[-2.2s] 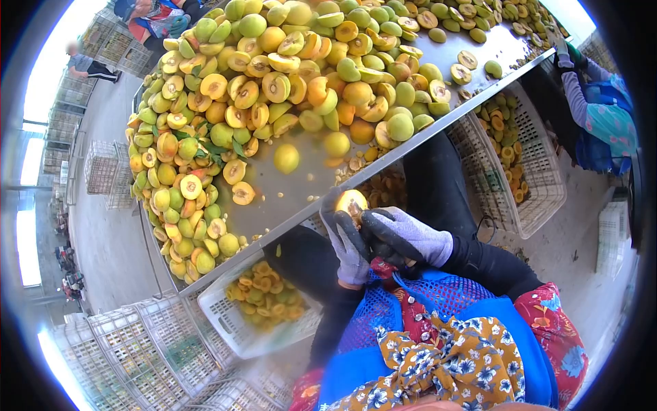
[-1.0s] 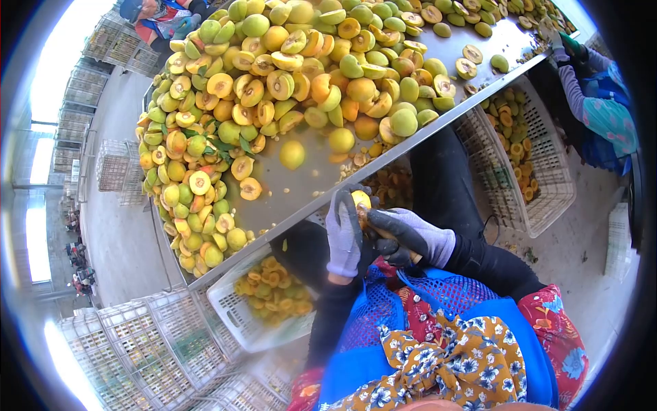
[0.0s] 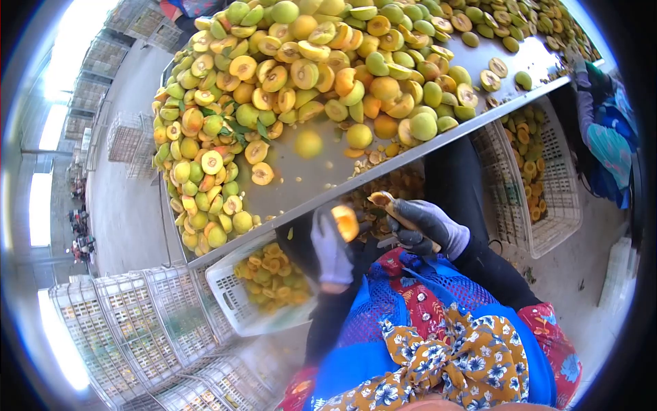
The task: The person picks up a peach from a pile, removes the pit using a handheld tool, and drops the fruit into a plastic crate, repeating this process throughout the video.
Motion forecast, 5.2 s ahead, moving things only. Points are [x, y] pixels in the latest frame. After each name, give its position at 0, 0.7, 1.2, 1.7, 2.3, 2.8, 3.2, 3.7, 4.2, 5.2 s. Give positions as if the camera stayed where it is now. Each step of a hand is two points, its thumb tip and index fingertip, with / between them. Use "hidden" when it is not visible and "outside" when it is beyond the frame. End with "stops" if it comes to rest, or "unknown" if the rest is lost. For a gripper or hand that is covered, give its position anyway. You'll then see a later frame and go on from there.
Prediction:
wooden-handled pitting tool: [400, 215] [388, 213] [373, 223] [392, 235] [394, 228] [399, 212] [378, 217] [387, 235] [393, 230] [350, 222]
yellow peach half: [262, 174] [288, 173] [351, 205] [373, 214] hidden hidden hidden hidden hidden hidden
large yellow-green peach half: [308, 143] [308, 143] [308, 143] [308, 143] [308, 143] [315, 138] [354, 200] [362, 205] [377, 206] [332, 230]
left hand: [333, 213]/[339, 206] [289, 170]/[283, 163] [340, 200]/[353, 196] [358, 204]/[378, 201] [265, 256]/[247, 250] [322, 145]/[314, 133] [320, 190]/[350, 176] [353, 206]/[354, 190] [353, 201]/[370, 190] [332, 234]/[335, 217]
right hand: [400, 201]/[393, 228] [386, 220]/[391, 209] [369, 229]/[380, 219] [384, 217]/[382, 240] [383, 227]/[387, 239] [397, 215]/[400, 216] [375, 229]/[382, 217] [378, 214]/[376, 240] [392, 212]/[391, 233] [344, 238]/[344, 238]

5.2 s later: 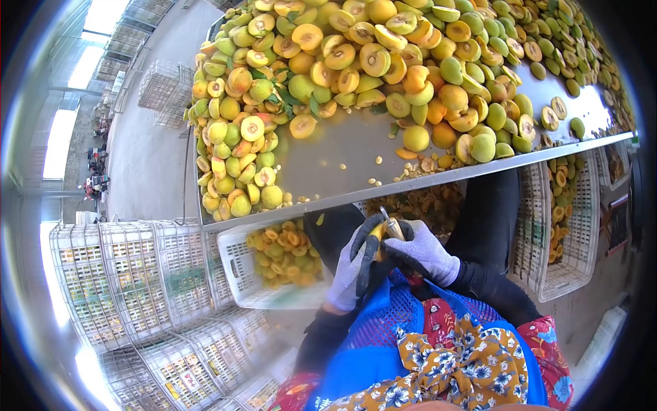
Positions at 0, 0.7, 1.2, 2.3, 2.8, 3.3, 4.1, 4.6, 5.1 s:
wooden-handled pitting tool: [394, 229] [431, 224] [413, 223] [424, 253] [437, 259] [437, 246] [434, 231] [421, 235] [438, 250]
pale yellow peach half: [302, 126] [336, 155] [369, 186] [402, 219] [425, 231] hidden hidden hidden hidden
large yellow peach half: hidden hidden hidden [380, 156] [380, 156] [380, 156] [383, 182] [405, 214] [419, 219]
left hand: [376, 238]/[380, 220] [309, 128]/[302, 112] [364, 175]/[368, 166] [393, 216]/[392, 206] [413, 225]/[426, 213] [299, 237]/[276, 235] [377, 170]/[381, 168] [411, 229]/[394, 193] [408, 215]/[412, 202]
right hand: [386, 244]/[383, 243] [423, 235]/[429, 235] [412, 236]/[419, 226] [415, 254]/[414, 254] [436, 237]/[433, 264] [430, 234]/[418, 249] [431, 238]/[436, 214] [417, 241]/[429, 234] [436, 232]/[430, 256]

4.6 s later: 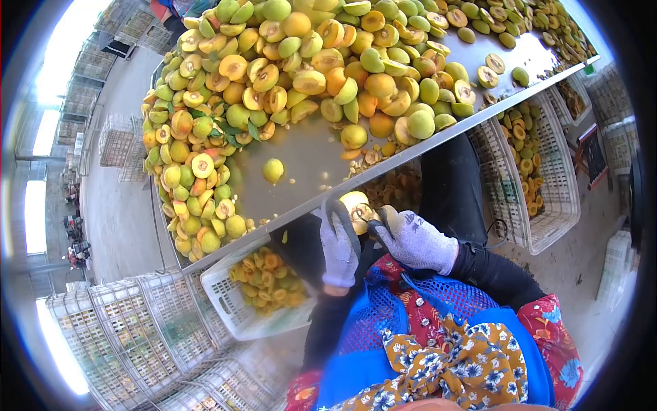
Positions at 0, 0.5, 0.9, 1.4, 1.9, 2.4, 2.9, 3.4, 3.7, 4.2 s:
wooden-handled pitting tool: [376, 225] [394, 234] [396, 241] [381, 231] [372, 218] [396, 239] [407, 224] [395, 224] [389, 224] [378, 223]
small yellow-green peach half: [273, 170] [273, 170] [273, 170] [273, 170] [346, 203] [368, 211] [324, 242] hidden hidden hidden
golden peach half: [353, 137] [353, 137] [353, 137] [353, 137] [353, 137] [353, 137] [353, 137] [353, 159] [352, 175] [351, 208]
left hand: [367, 222]/[338, 192] [355, 209]/[357, 195] [353, 212]/[361, 203] [271, 187]/[250, 177] [314, 181]/[348, 179] [353, 205]/[361, 197] [384, 185]/[376, 177] [366, 127]/[351, 96] [340, 174]/[324, 148] [330, 194]/[350, 188]
right hand: [373, 232]/[384, 222] [387, 218]/[387, 242] [394, 216]/[387, 240] [376, 226]/[370, 228] [373, 227]/[381, 215] [388, 250]/[382, 257] [407, 216]/[401, 242] [397, 229]/[392, 237] [406, 227]/[403, 242] [380, 238]/[386, 225]

